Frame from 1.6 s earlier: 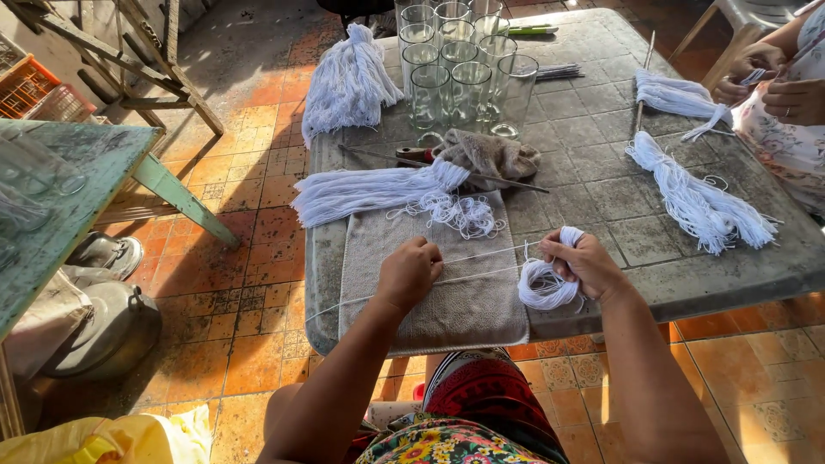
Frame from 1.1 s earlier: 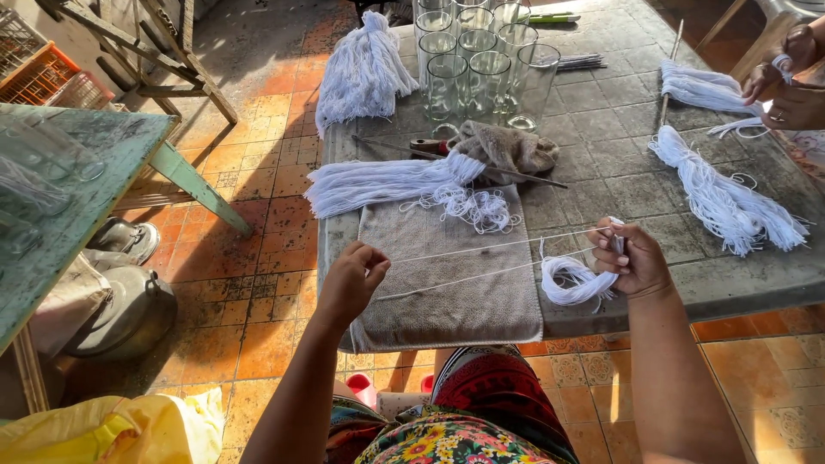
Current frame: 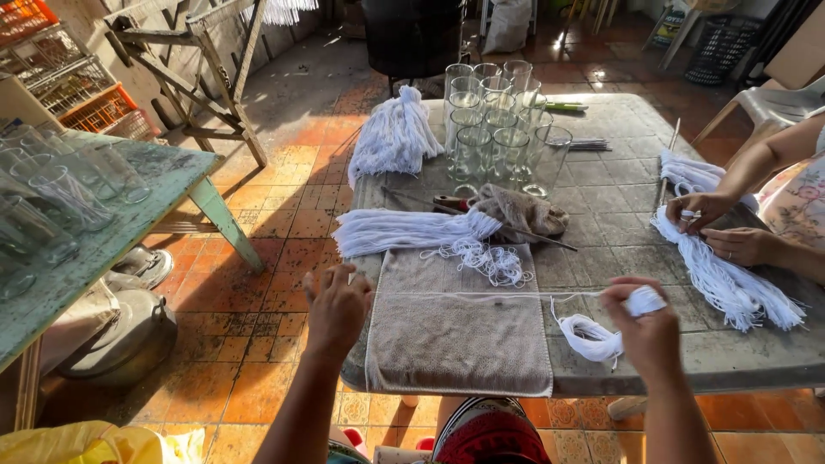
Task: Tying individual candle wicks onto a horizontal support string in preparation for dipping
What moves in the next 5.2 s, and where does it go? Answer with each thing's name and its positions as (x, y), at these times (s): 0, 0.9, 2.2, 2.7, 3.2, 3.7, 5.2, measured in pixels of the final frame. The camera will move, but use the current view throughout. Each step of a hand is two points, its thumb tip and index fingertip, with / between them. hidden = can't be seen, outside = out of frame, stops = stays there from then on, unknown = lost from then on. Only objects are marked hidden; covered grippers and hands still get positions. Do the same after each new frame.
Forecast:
long hank of knotted white wicks: (603, 335) (582, 329) (546, 334) (554, 328) (560, 329) (521, 348) (577, 297)
single white wick: (483, 296) (499, 326) (498, 335) (502, 309) (501, 314) (482, 342) hidden
left hand: (378, 295)/(375, 290) (485, 337)/(490, 330) (509, 345)/(512, 340) (497, 317)/(497, 308) (498, 321)/(496, 321) (496, 323)/(497, 323) (404, 238)/(408, 244)
right hand: (598, 304)/(604, 296) (522, 322)/(522, 319) (512, 326)/(501, 330) (509, 323)/(507, 322) (511, 318)/(509, 316) (475, 386)/(475, 380) (462, 294)/(482, 258)

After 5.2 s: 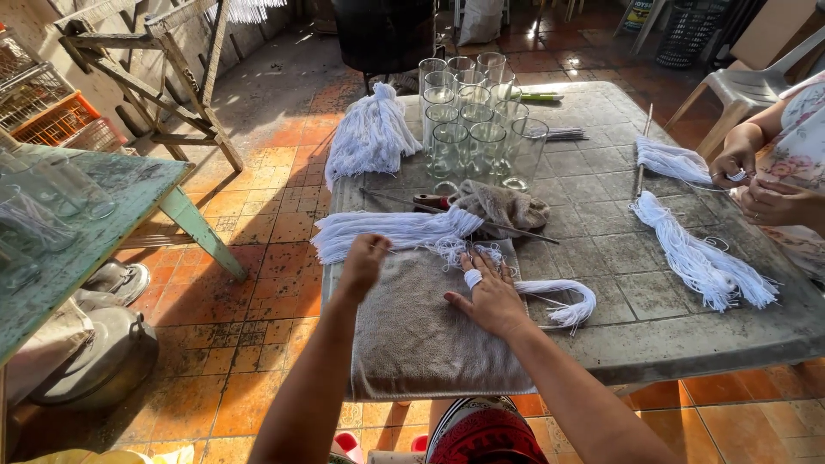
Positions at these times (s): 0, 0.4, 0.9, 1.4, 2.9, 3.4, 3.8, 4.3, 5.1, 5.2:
long hank of knotted white wicks: (557, 289) (552, 285) (555, 285) (559, 283) (536, 318) (544, 320) (543, 321) (544, 319) (504, 300) (504, 300)
single white wick: (412, 251) (280, 268) (388, 275) (391, 253) (460, 288) (452, 308) (459, 308) (460, 309) (440, 297) (443, 298)
left hand: (381, 239)/(386, 245) (54, 260)/(48, 256) (356, 265)/(358, 265) (346, 249)/(349, 253) (361, 265)/(367, 265) (358, 303)/(358, 299) (369, 320)/(367, 316) (369, 328)/(367, 326) (462, 297)/(464, 284) (457, 301)/(458, 291)
right hand: (443, 293)/(462, 255) (443, 293)/(464, 253) (476, 277)/(475, 251) (495, 260)/(495, 253) (549, 283)/(541, 283) (569, 279)/(561, 279) (571, 280)/(564, 279) (577, 279)/(571, 280) (450, 297)/(447, 294) (453, 297)/(450, 296)

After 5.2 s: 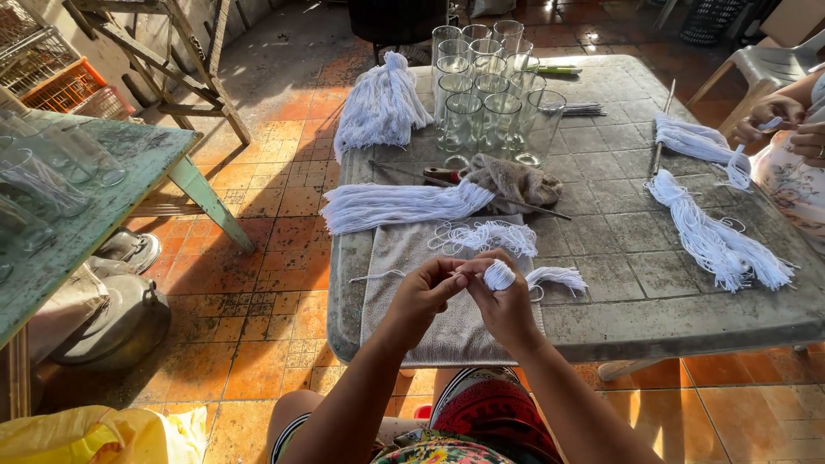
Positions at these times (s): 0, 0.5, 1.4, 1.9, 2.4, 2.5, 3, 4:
long hank of knotted white wicks: (516, 276) (524, 290) (518, 280) (515, 290) (610, 265) (637, 262) (568, 289) (547, 259)
single white wick: (454, 272) (449, 281) (459, 275) (460, 283) (527, 265) (561, 268) hidden hidden
single white wick: hidden hidden hidden hidden hidden hidden (435, 232) (345, 276)
left hand: (468, 275)/(469, 266) (469, 299)/(472, 297) (460, 276)/(457, 276) (458, 276)/(461, 272) (429, 278)/(433, 272) (417, 261)/(419, 256) (427, 235)/(422, 237) (424, 211)/(425, 217)
right hand: (464, 272)/(460, 271) (462, 290)/(464, 299) (469, 276)/(468, 278) (480, 291)/(480, 304) (686, 208)/(697, 184) (713, 191)/(778, 176) (466, 270)/(482, 235) (526, 240)/(517, 223)

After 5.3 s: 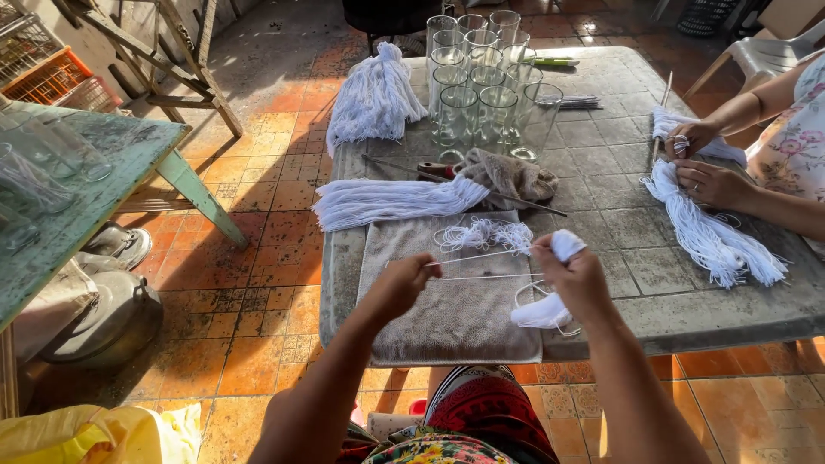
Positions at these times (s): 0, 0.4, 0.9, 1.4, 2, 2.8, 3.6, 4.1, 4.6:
long hank of knotted white wicks: (549, 304) (572, 306) (574, 307) (570, 308) (611, 309) (539, 285) (523, 278) (512, 289) (521, 292)
single white wick: (477, 259) (475, 280) (479, 279) (467, 285) (488, 256) (476, 275) (478, 276) (483, 278) (491, 326)
left hand: (435, 271)/(441, 277) (380, 270)/(377, 269) (406, 268)/(403, 267) (377, 296)/(375, 296) (363, 276)/(359, 271) (473, 278)/(471, 277) (473, 280)/(471, 275) (471, 281)/(469, 277) (503, 314)/(502, 321)
right hand: (536, 252)/(532, 256) (580, 259)/(574, 267) (590, 259)/(581, 268) (577, 265)/(577, 254) (612, 245)/(629, 228) (491, 277)/(497, 248) (482, 272)/(479, 271) (510, 267)/(503, 283) (499, 269)/(543, 200)

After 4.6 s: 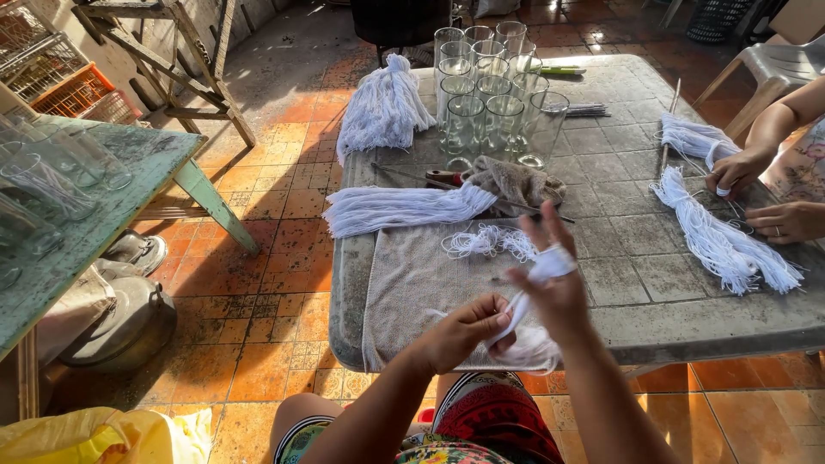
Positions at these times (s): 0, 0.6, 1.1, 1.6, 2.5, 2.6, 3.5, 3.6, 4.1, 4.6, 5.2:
long hank of knotted white wicks: (526, 296) (623, 292) (578, 310) (576, 313) (544, 318) (545, 319) (583, 317) (583, 318) (586, 318) (591, 320) (551, 322)
single white wick: (496, 330) (564, 303) (604, 287) (607, 292) hidden hidden hidden hidden hidden hidden hidden
single white wick: hidden (456, 248) (347, 224) (377, 277) (458, 281) (460, 283) (471, 283) (473, 286) (486, 286) (496, 288) (455, 301)
left hand: (508, 319)/(508, 326) (457, 253)/(451, 247) (238, 208)/(249, 204) (177, 202)/(185, 189) (402, 248)/(413, 241) (401, 239)/(410, 229) (386, 274)/(384, 274) (396, 277)/(396, 276) (404, 289)/(400, 289) (393, 299)/(387, 296) (445, 279)/(460, 276)
right hand: (504, 273)/(547, 205) (509, 231)/(509, 213) (467, 263)/(488, 227) (507, 232)/(507, 229) (533, 281)/(529, 290) (531, 282)/(528, 290) (594, 282)/(592, 286) (600, 279)/(595, 283) (600, 282)/(596, 264) (615, 275)/(611, 258) (488, 314)/(493, 270)

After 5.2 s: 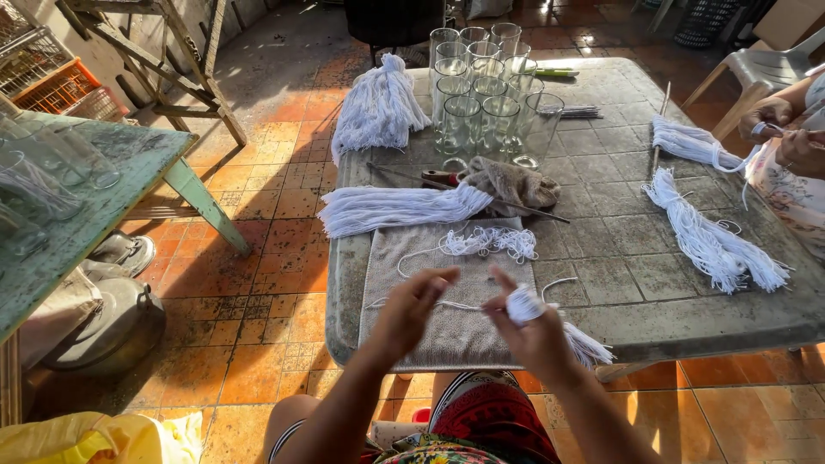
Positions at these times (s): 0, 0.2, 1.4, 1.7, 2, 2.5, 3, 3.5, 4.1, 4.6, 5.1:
long hank of knotted white wicks: (554, 325) (548, 330) (543, 331) (540, 331) (522, 318) (529, 334) (605, 296) (579, 292) (578, 290) (536, 295) (560, 307)
single white wick: (458, 304) (478, 315) (472, 302) (469, 300) (472, 302) (478, 319) hidden hidden hidden hidden hidden
single white wick: (407, 259) (407, 259) (407, 259) (407, 259) (407, 259) (407, 259) (406, 259) (334, 239) (228, 315) (463, 269) (474, 286)
left hand: (447, 282)/(462, 279) (482, 307)/(489, 294) (468, 307)/(468, 304) (467, 302)/(466, 305) (465, 303)/(466, 305) (476, 313)/(477, 309) (421, 297)/(418, 291) (175, 255)/(193, 243) (356, 252)/(352, 252) (424, 252)/(419, 253) (375, 293)/(375, 294)
right hand: (490, 317)/(496, 273) (479, 311)/(497, 271) (480, 299)/(477, 303) (475, 304)/(479, 304) (490, 299)/(486, 307) (501, 316)/(496, 316) (543, 228)/(541, 231) (457, 271)/(480, 238) (511, 232)/(506, 229) (529, 268)/(526, 274) (584, 261)/(580, 267)

